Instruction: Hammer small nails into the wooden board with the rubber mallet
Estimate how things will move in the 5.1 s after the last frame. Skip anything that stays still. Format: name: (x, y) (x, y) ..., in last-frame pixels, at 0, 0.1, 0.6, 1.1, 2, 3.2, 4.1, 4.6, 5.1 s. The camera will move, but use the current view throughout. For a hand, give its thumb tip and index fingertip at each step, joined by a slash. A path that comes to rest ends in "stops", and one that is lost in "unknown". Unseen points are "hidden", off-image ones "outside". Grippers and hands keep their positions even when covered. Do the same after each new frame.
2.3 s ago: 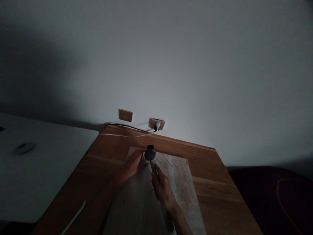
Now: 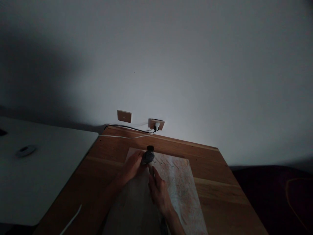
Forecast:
rubber mallet with black head: (152, 174) (152, 174) (152, 176) (151, 178) (152, 179) (151, 180) (150, 181) (150, 181) (164, 178)
right hand: (149, 175)/(147, 168) (148, 174)/(147, 168) (149, 182)/(150, 172) (149, 188)/(150, 177) (149, 188)/(149, 178) (150, 190)/(149, 180) (149, 190)/(148, 180) (148, 190)/(148, 179) (160, 182)/(159, 184)

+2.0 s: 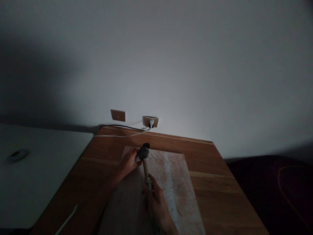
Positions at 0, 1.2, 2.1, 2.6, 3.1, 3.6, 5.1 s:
rubber mallet with black head: (147, 176) (146, 176) (145, 177) (145, 177) (158, 173) (155, 176) (166, 184)
right hand: (144, 184)/(145, 175) (145, 185)/(145, 176) (143, 186)/(143, 176) (143, 186)/(143, 176) (154, 178)/(154, 180) (152, 179)/(152, 176) (163, 189)/(164, 182)

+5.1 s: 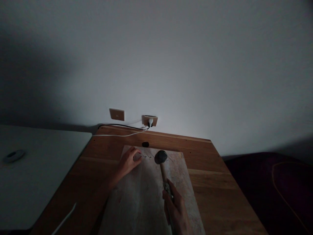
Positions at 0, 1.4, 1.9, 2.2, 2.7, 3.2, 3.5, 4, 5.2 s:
rubber mallet with black head: (165, 181) (164, 190) stops
small metal nail: hidden hidden hidden (144, 179) (141, 174) (135, 163) (134, 158) (134, 155) (136, 156)
left hand: (140, 156)/(140, 155) (142, 187)/(144, 188) (141, 187)/(145, 189) (141, 183)/(143, 184) (140, 177)/(141, 177) (134, 165)/(133, 165) (133, 160)/(133, 160) (134, 156)/(133, 156) (136, 156)/(135, 158)
right hand: (163, 187)/(163, 180) (165, 199)/(163, 189) stops

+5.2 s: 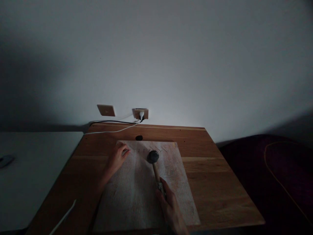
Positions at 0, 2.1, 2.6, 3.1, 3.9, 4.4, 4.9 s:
rubber mallet with black head: (158, 180) (158, 179) (158, 179) (158, 179) (157, 180) (150, 174) (136, 163)
right hand: (158, 188)/(158, 178) (158, 188)/(160, 179) (158, 187)/(159, 179) (157, 188)/(158, 178) (157, 188)/(158, 179) (148, 181)/(150, 171) (132, 169)/(135, 161)

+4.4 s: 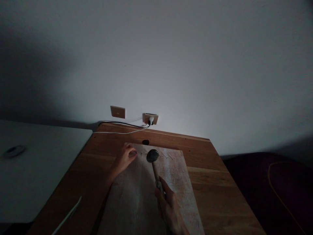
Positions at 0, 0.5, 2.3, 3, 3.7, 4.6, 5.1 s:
rubber mallet with black head: (157, 180) (146, 168) (143, 171) (144, 170) (143, 170) (164, 194) (238, 201)
left hand: (136, 154)/(136, 153) (136, 154)/(135, 149) (136, 155)/(135, 148) (136, 156)/(136, 148) (137, 157)/(137, 145) (134, 153)/(134, 147) (118, 173)/(117, 168)
right hand: (156, 186)/(157, 177) (141, 172)/(143, 164) (140, 175)/(141, 167) (141, 176)/(141, 167) (140, 175)/(139, 167) (165, 198)/(158, 193) (185, 201)/(184, 191)

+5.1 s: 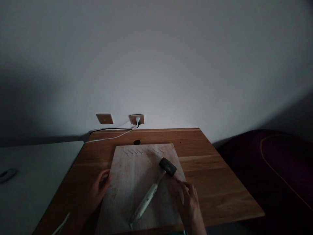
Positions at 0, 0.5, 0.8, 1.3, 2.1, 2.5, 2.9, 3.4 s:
pale wooden board: (145, 181) (151, 181) (173, 179) (210, 176) (212, 172) (212, 172) (212, 172) (209, 172)
left hand: (110, 177)/(110, 172) (120, 177)/(119, 170) (145, 181)/(145, 172) (187, 199)/(188, 187) (169, 175)/(167, 177) (157, 176)/(159, 174) (165, 166)/(167, 163) (174, 151)/(173, 145)
right hand: (176, 190)/(175, 181) (187, 194)/(182, 183) (211, 195)/(210, 185) (240, 212)/(244, 205) (187, 188)/(181, 186) (160, 177)/(157, 179) (212, 202)/(208, 198) (279, 202)/(274, 200)

